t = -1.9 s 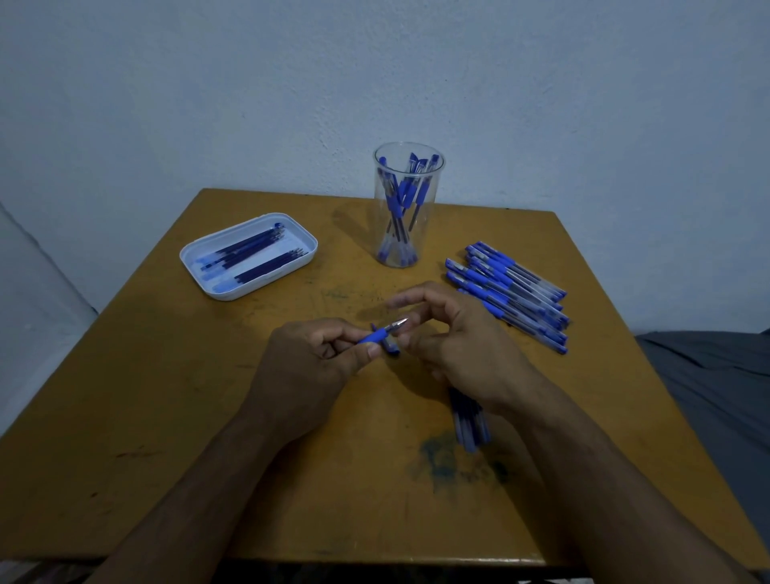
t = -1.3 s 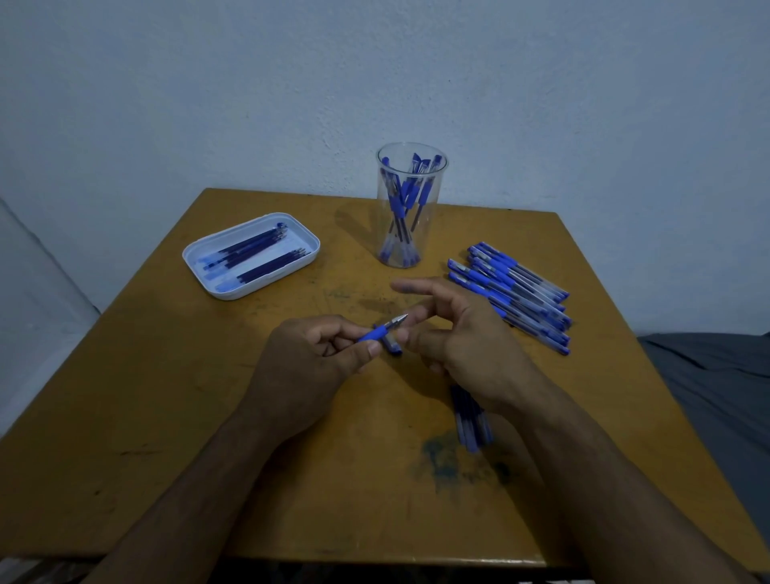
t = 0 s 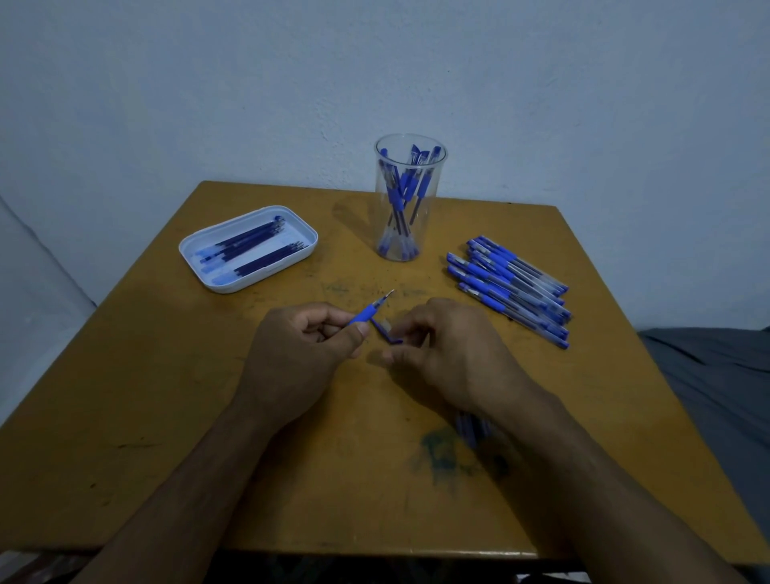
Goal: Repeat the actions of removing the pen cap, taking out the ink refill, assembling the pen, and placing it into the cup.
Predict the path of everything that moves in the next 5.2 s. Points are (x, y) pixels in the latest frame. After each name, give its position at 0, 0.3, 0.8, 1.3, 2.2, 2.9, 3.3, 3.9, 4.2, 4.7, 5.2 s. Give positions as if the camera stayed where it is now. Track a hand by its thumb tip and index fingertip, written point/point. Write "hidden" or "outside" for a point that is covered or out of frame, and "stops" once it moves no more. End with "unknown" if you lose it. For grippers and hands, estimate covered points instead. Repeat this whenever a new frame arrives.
clear pen with blue grip: (365, 315) (374, 317) (372, 323) (374, 325) (376, 326) (165, 251) (91, 256) (116, 247) (221, 250) (362, 296) (389, 315)
blue ink refill: (387, 295) (400, 294) (467, 276) (493, 380) (474, 364) hidden hidden hidden hidden hidden hidden
blue ink refill: hidden hidden hidden hidden hidden hidden hidden (235, 252) (312, 285) (439, 266) (470, 255)
left hand: (363, 323)/(362, 322) (362, 329)/(371, 323) (363, 333)/(369, 328) (363, 331)/(371, 329) (364, 332)/(371, 328) (159, 259)/(166, 260) (89, 267)/(94, 264) (108, 255)/(114, 252) (221, 257)/(222, 256) (360, 305)/(366, 299) (382, 326)/(393, 310)
right hand: (381, 349)/(388, 336) (399, 302)/(389, 303) (496, 258)/(492, 253) (482, 328)/(479, 341) (433, 357)/(461, 316) (278, 274)/(283, 265) (253, 260)/(247, 263) (245, 242)/(234, 237) (300, 261)/(278, 273) (418, 277)/(410, 275) (450, 264)/(443, 276)

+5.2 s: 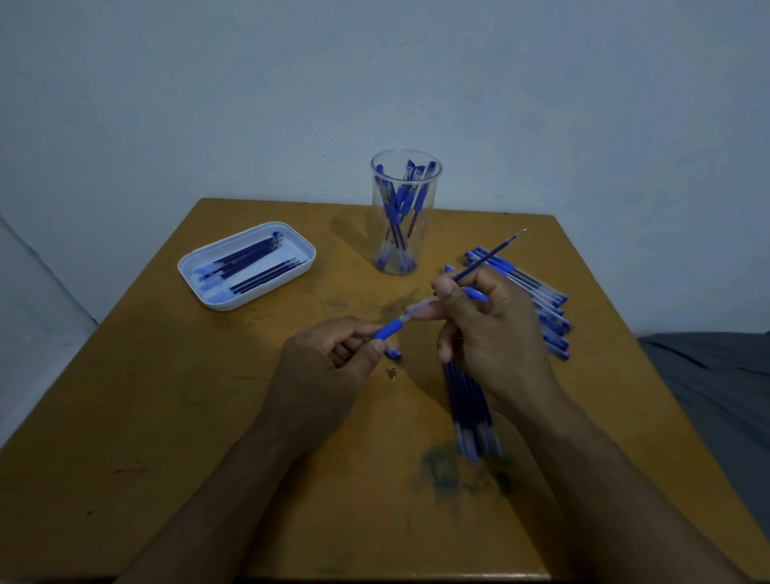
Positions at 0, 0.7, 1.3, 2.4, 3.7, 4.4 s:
metal pen tip cone: (392, 374) (392, 374) (392, 374) (414, 304) (403, 323) (407, 327)
blue ink refill: (467, 270) (466, 272) (419, 301) (404, 311) hidden hidden
right hand: (447, 279)/(440, 291) (443, 281)/(436, 291) (410, 303)/(403, 322) (424, 302)/(418, 298) (403, 312)/(400, 314) (408, 317)/(409, 325)

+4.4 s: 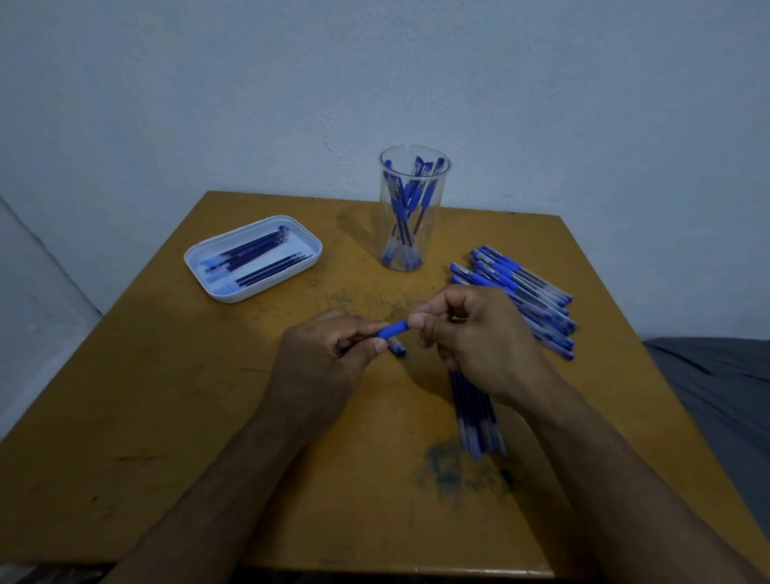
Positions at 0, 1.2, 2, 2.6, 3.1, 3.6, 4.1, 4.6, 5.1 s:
clear pen with blue grip: (392, 330) (375, 310) (395, 320) (392, 320) (446, 231) (440, 87) (416, 199) hidden hidden
blue and clear pen cap: (396, 347) (419, 308) (422, 301) (422, 304) (501, 199) (469, 31) (421, 162) hidden hidden
metal pen tip cone: (413, 323) (399, 290) hidden hidden hidden hidden hidden hidden hidden
left hand: (380, 339)/(388, 318) (366, 322)/(368, 302) (381, 335)/(385, 306) (380, 331)/(387, 307) (365, 318)/(364, 274) (369, 316)/(368, 288) stops
right hand: (414, 312)/(415, 321) (420, 302)/(433, 283) (429, 302)/(432, 287) (415, 307)/(431, 288) (489, 199)/(516, 175) (461, 49)/(469, 17) (434, 155)/(426, 163) (467, 246)/(471, 239) (461, 273)/(464, 267)

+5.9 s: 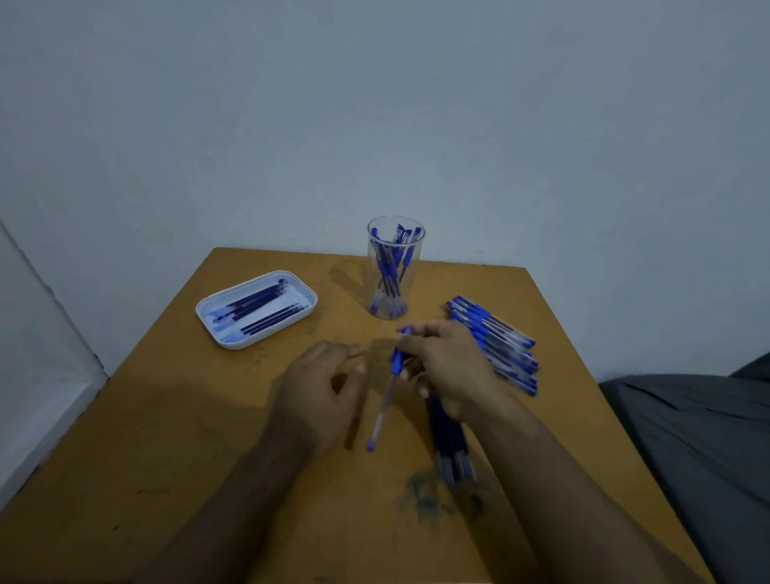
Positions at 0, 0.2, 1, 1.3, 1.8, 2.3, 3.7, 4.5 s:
clear pen with blue grip: (392, 379) (380, 377) (370, 377) (370, 377) (373, 378) (372, 379) (367, 370) (375, 379)
blue and clear pen cap: (404, 336) (402, 357) (390, 362) (391, 363) (392, 366) (390, 368) (378, 386) (378, 386)
left hand: (361, 362)/(363, 343) (366, 368)/(372, 355) (373, 376)/(376, 398) (374, 375)/(380, 396) (376, 374)/(383, 394) (376, 375)/(380, 399) (367, 382)/(365, 366) (372, 390)/(375, 378)
right hand: (400, 337)/(397, 342) (394, 357)/(392, 359) (389, 361)/(384, 362) (390, 362)/(386, 364) (391, 366)/(386, 367) (392, 365)/(387, 368) (406, 342)/(392, 360) (395, 360)/(397, 375)

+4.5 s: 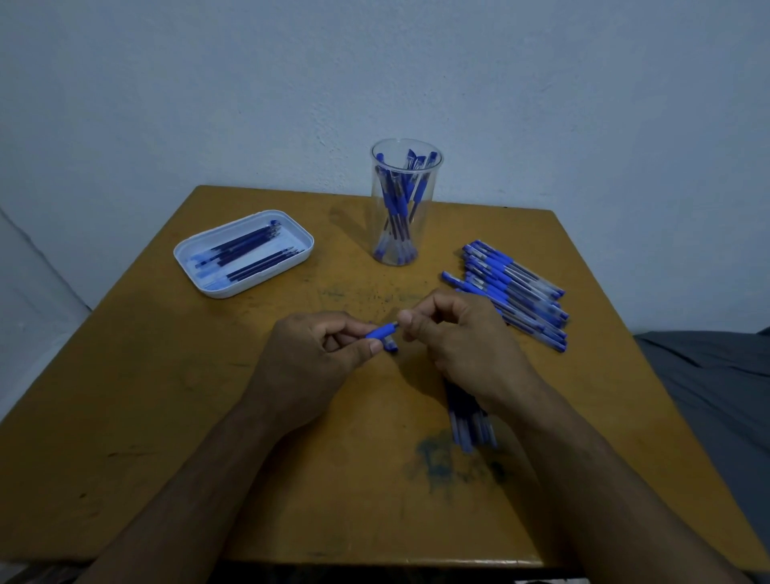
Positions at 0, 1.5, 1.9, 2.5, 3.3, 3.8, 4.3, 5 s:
clear pen with blue grip: (380, 332) (349, 299) (354, 302) (379, 316) (373, 321) (374, 322) (373, 322) (222, 261)
metal pen tip cone: (402, 321) (374, 367) (374, 370) (379, 366) stops
blue ink refill: hidden (370, 278) (375, 282) (405, 295) (496, 386) (473, 365) hidden hidden
left hand: (377, 344)/(380, 330) (347, 305)/(345, 299) (352, 311)/(349, 303) (373, 329)/(376, 316) (365, 330)/(367, 326) (366, 331)/(368, 327) (367, 331)/(369, 326) (222, 266)/(221, 269)
right hand: (404, 310)/(407, 327) (369, 360)/(372, 353) (369, 364)/(374, 348) (407, 300)/(396, 298) (487, 330)/(479, 343) (427, 359)/(473, 314) (431, 362)/(466, 310) (318, 301)/(327, 279)

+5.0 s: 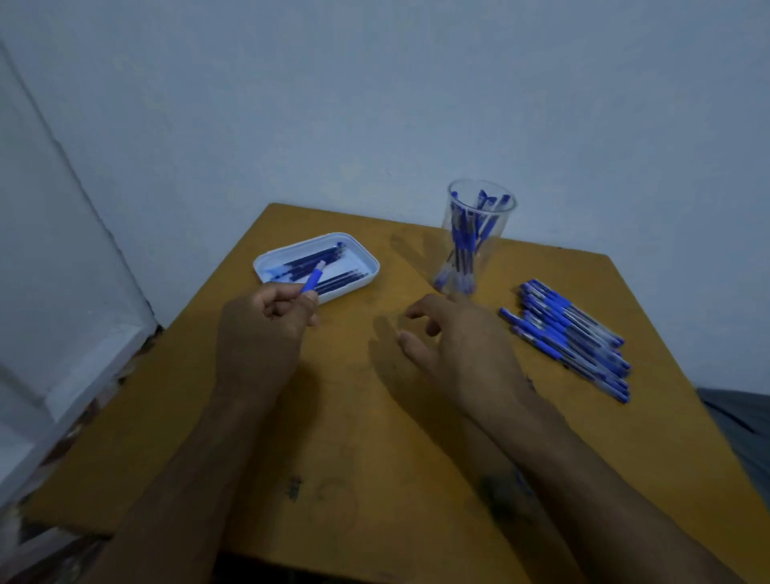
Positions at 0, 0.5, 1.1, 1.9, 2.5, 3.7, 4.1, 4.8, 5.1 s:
clear pen with blue grip: (312, 281) (192, 266) (201, 261) (433, 328) (453, 342) (457, 346) (423, 314) (451, 341) (452, 345)
metal pen tip cone: (441, 395) (441, 395) (441, 395) (441, 395) (441, 395) (441, 395) (435, 395) (490, 320) (481, 329)
blue ink refill: hidden hidden (312, 279) (510, 316) (538, 300) (498, 325) (438, 293) (476, 327) (474, 334)
left hand: (311, 285)/(309, 287) (193, 270)/(194, 276) (200, 264)/(200, 268) (430, 335)/(432, 337) (447, 354)/(453, 349) (450, 356)/(456, 344) (419, 323)/(423, 320) (444, 351)/(449, 344) (446, 355)/(452, 346)
right hand: (395, 327)/(401, 306) (320, 278)/(308, 279) (319, 272)/(310, 270) (505, 311)/(491, 328) (527, 295)/(506, 306) (487, 321)/(485, 342) (439, 394)/(437, 384) (500, 321)/(494, 314) (494, 328)/(487, 324)

